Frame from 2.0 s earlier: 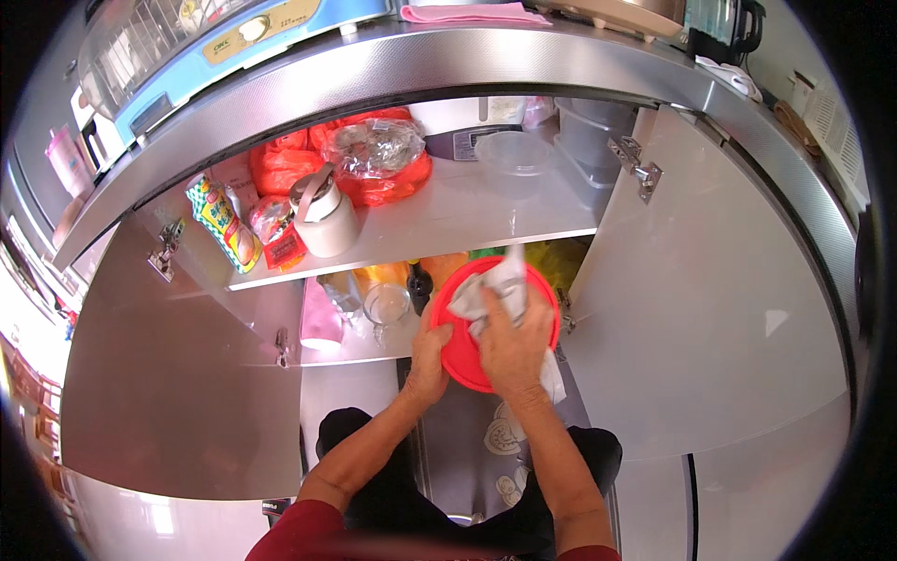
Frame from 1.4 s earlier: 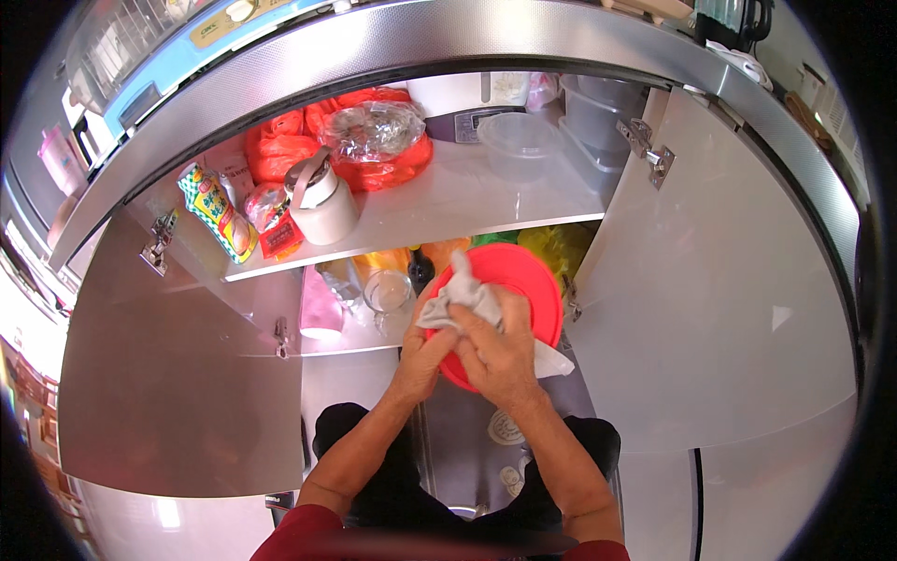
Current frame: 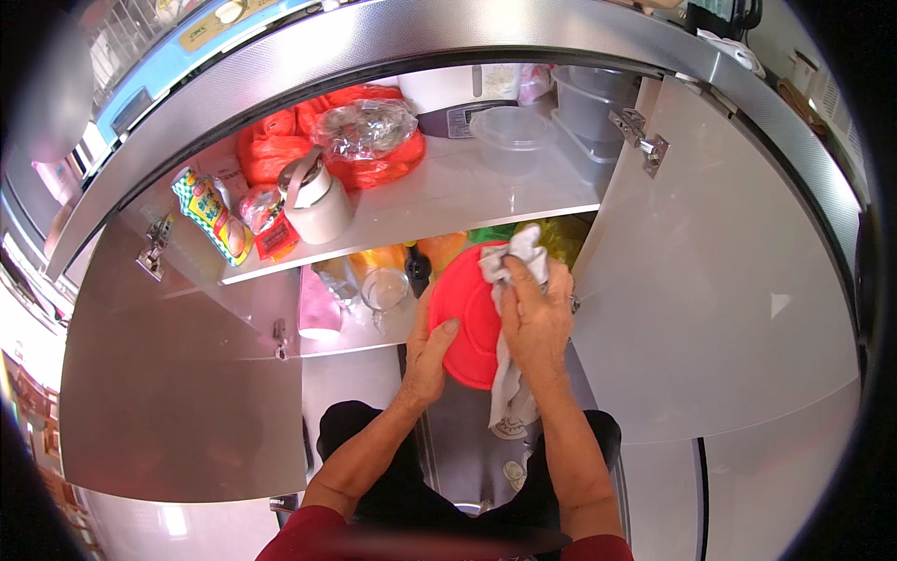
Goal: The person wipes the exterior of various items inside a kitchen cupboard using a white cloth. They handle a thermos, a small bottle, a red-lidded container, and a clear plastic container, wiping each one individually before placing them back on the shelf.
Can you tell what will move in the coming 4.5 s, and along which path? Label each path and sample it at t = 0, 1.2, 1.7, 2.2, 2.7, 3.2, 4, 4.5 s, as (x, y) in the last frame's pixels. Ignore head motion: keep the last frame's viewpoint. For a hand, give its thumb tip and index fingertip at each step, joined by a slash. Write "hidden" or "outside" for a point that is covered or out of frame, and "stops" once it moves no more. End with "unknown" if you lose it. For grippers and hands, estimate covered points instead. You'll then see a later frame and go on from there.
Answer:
white container with red lid: (481, 314) (483, 305) (462, 294) (478, 309) (469, 300) (448, 294) (430, 286) (478, 321)
white cloth: (512, 280) (455, 293) (481, 371) (467, 311) (541, 312) (458, 369) (512, 335) (521, 298)
left hand: (451, 320)/(444, 282) (437, 313)/(433, 279) (418, 301)/(415, 267) (431, 306)/(425, 275) (425, 302)/(414, 270) (410, 299)/(398, 273) (400, 291)/(380, 267) (445, 312)/(441, 288)
right hand: (512, 291)/(513, 262) (476, 334)/(456, 299) (507, 385)/(477, 357) (480, 355)/(451, 320) (525, 322)/(536, 277) (471, 391)/(461, 353) (533, 333)/(534, 282) (488, 333)/(515, 299)

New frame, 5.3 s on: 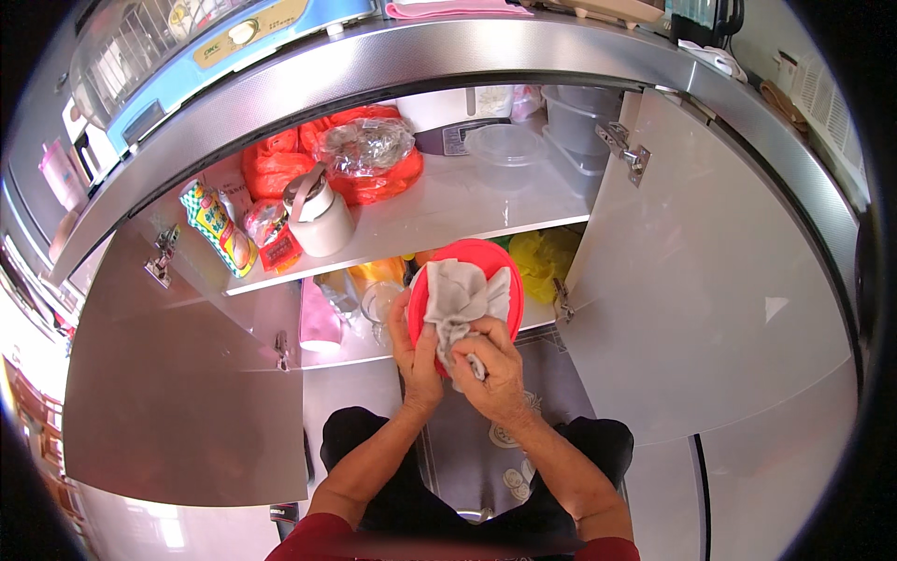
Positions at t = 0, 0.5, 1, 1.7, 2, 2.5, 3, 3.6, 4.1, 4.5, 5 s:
white container with red lid: (467, 302) (477, 304) (469, 313) (464, 296) (489, 340) (441, 288) (489, 291) (465, 302) (506, 348) (501, 348) (518, 348)
white cloth: (464, 302) (464, 315) (515, 288) (462, 323) (508, 287) (553, 316) (541, 283) (500, 313) (519, 290) (515, 297) (545, 296)
left hand: (428, 324)/(405, 291) (435, 326)/(423, 292) (438, 327)/(416, 293) (416, 310)/(414, 286) (464, 336)/(454, 303) (391, 308)/(398, 285) (436, 315)/(406, 293) (441, 315)/(443, 292) (496, 364)/(490, 321) (490, 362)/(489, 323) (493, 373)/(492, 331)
right hand: (455, 370)/(457, 333) (458, 355)/(453, 320) (513, 316)/(520, 288) (457, 363)/(449, 334) (500, 316)/(505, 288) (554, 303)/(556, 290) (518, 322)/(532, 294) (489, 350)/(492, 321) (521, 319)/(525, 300) (518, 334)/(518, 313) (556, 313)/(549, 299)

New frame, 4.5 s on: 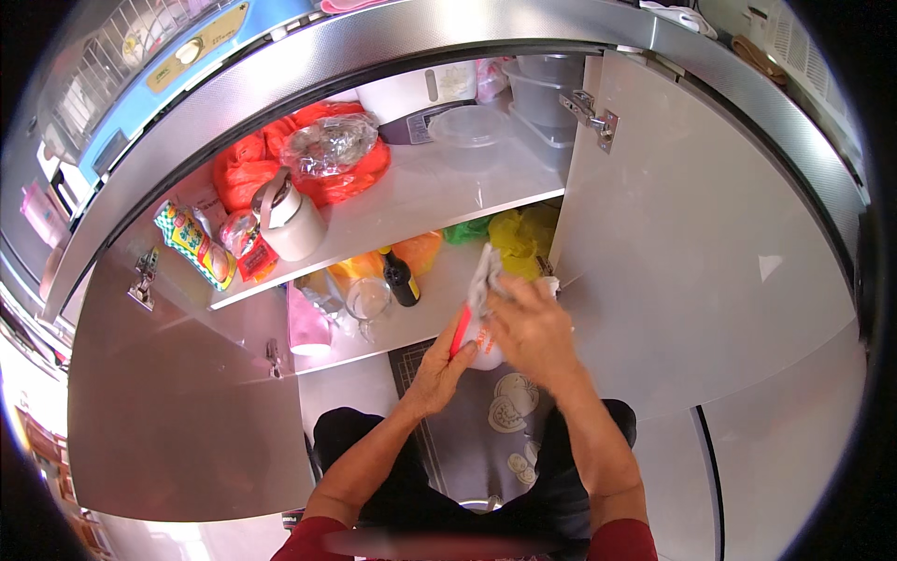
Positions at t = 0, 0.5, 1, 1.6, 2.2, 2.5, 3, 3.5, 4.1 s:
white container with red lid: (481, 334) (498, 333) (464, 293) (466, 290) (453, 284) (494, 319) (470, 304) (480, 312) (434, 276)
white cloth: (488, 280) (520, 276) (528, 297) (516, 260) (456, 303) (520, 257) (539, 322) (541, 317) (455, 339)
left hand: (471, 350)/(466, 309) (475, 361)/(471, 317) (409, 309)/(425, 283) (430, 316)/(427, 283) (421, 309)/(417, 279) (467, 342)/(462, 305) (417, 316)/(428, 288) (455, 323)/(451, 301) (399, 301)/(434, 289)
right hand: (495, 318)/(493, 297) (533, 292)/(524, 278) (536, 278)/(529, 270) (516, 300)/(513, 263) (475, 338)/(459, 317) (530, 290)/(523, 267) (540, 280)/(528, 267) (537, 288)/(534, 269) (455, 362)/(451, 348)

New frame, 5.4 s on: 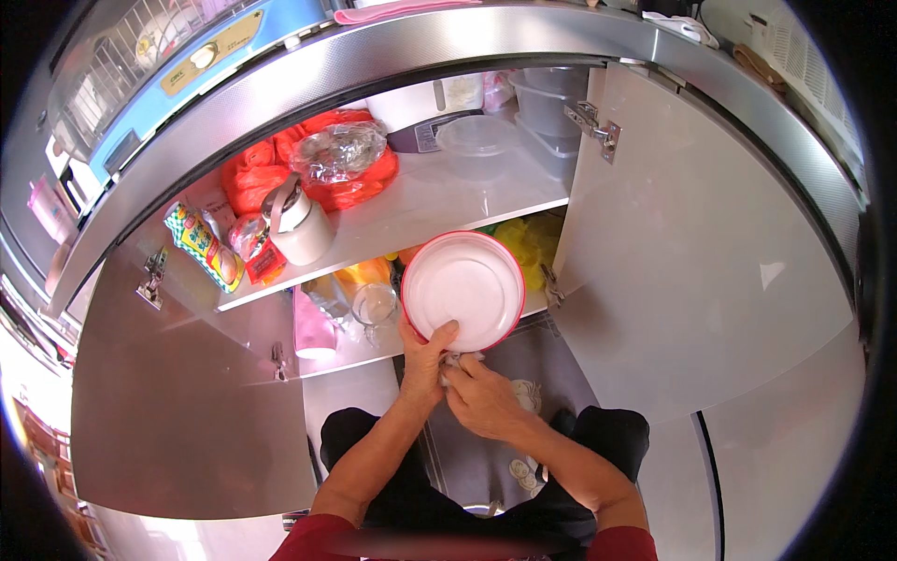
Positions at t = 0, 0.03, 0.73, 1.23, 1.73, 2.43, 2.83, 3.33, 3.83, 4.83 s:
white container with red lid: (462, 292) (461, 291) (474, 323) (503, 362) (479, 345) (461, 348) (443, 337) (462, 303) (452, 290) (458, 276)
white cloth: (454, 367) (448, 371) (537, 338) (551, 417) (515, 413) (511, 410) (515, 380) (522, 371) (518, 370) (526, 367)
left hand: (452, 322)/(423, 299) (455, 323)/(423, 298) (484, 360)/(433, 313) (494, 406)/(515, 393) (475, 367)/(430, 329) (453, 356)/(436, 358) (432, 343)/(430, 342) (458, 316)/(445, 320) (443, 302)/(433, 305) (458, 148)/(450, 160)
right hand: (453, 391)/(445, 370) (453, 396)/(442, 374) (534, 349)/(531, 336) (546, 357)/(533, 364) (515, 366)/(507, 370) (496, 394)/(490, 386) (514, 365)/(502, 349) (516, 372)/(506, 351) (514, 376)/(503, 353) (520, 357)/(509, 336)

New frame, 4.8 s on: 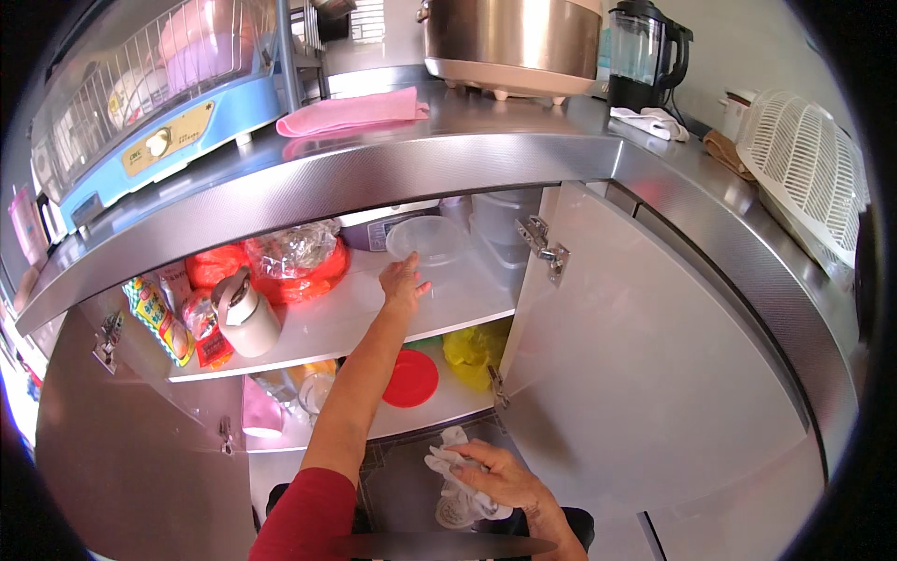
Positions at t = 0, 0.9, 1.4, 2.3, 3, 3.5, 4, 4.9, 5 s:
white cloth: (462, 480) (492, 447) (399, 429) (412, 455) (392, 475) (435, 439) (458, 413) (405, 438) (395, 454)
round clear plastic container: (428, 245) (431, 410) (444, 416) (456, 450) (431, 447) (428, 460) (424, 441) (445, 453) (445, 449)
left hand: (417, 252)/(409, 262) (390, 419)/(410, 398) (400, 436)/(401, 409) (404, 444)/(411, 424) (381, 434)/(396, 417) (406, 461)/(399, 415) (408, 463)/(386, 407) (389, 436)/(400, 416) (382, 433)/(410, 424)
right hand: (457, 472)/(448, 450) (495, 417)/(491, 406) (405, 458)/(391, 435) (433, 467)/(413, 431) (402, 516)/(388, 471) (440, 462)/(442, 428) (461, 432)/(476, 403) (420, 460)/(411, 427) (413, 477)/(399, 444)

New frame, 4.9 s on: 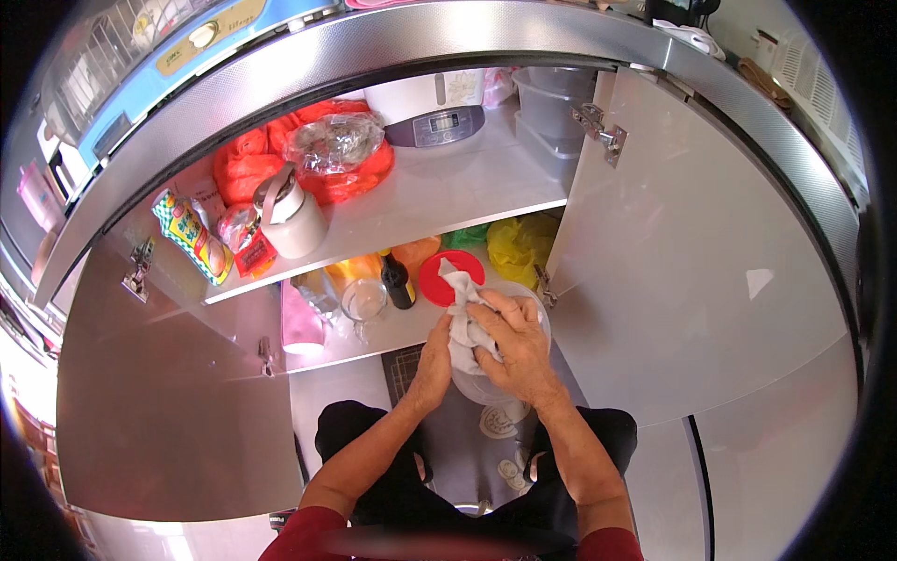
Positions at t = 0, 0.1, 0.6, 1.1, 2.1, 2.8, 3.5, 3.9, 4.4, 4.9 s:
white cloth: (467, 323) (456, 342) (466, 424) (469, 372) (452, 330) (505, 321) (461, 329) (516, 293) (524, 290) (524, 316)
round clear plastic container: (502, 344) (501, 340) (514, 374) (523, 368) (505, 330) (460, 316) (496, 337) (480, 336) (477, 328) (476, 319)
left hand: (445, 327)/(452, 308) (436, 325)/(462, 317) (470, 355)/(487, 335) (485, 364)/(487, 331) (460, 331)/(478, 317) (421, 321)/(430, 303) (455, 346)/(445, 303) (452, 346)/(438, 298) (444, 348)/(427, 296) (437, 332)/(419, 293)
right hand: (481, 348)/(474, 308) (474, 367)/(461, 328) (484, 440)/(458, 424) (477, 381)/(478, 343) (466, 353)/(461, 318) (498, 359)/(505, 319) (478, 366)/(458, 326) (524, 319)/(524, 280) (530, 311)/(536, 278) (528, 326)/(542, 292)

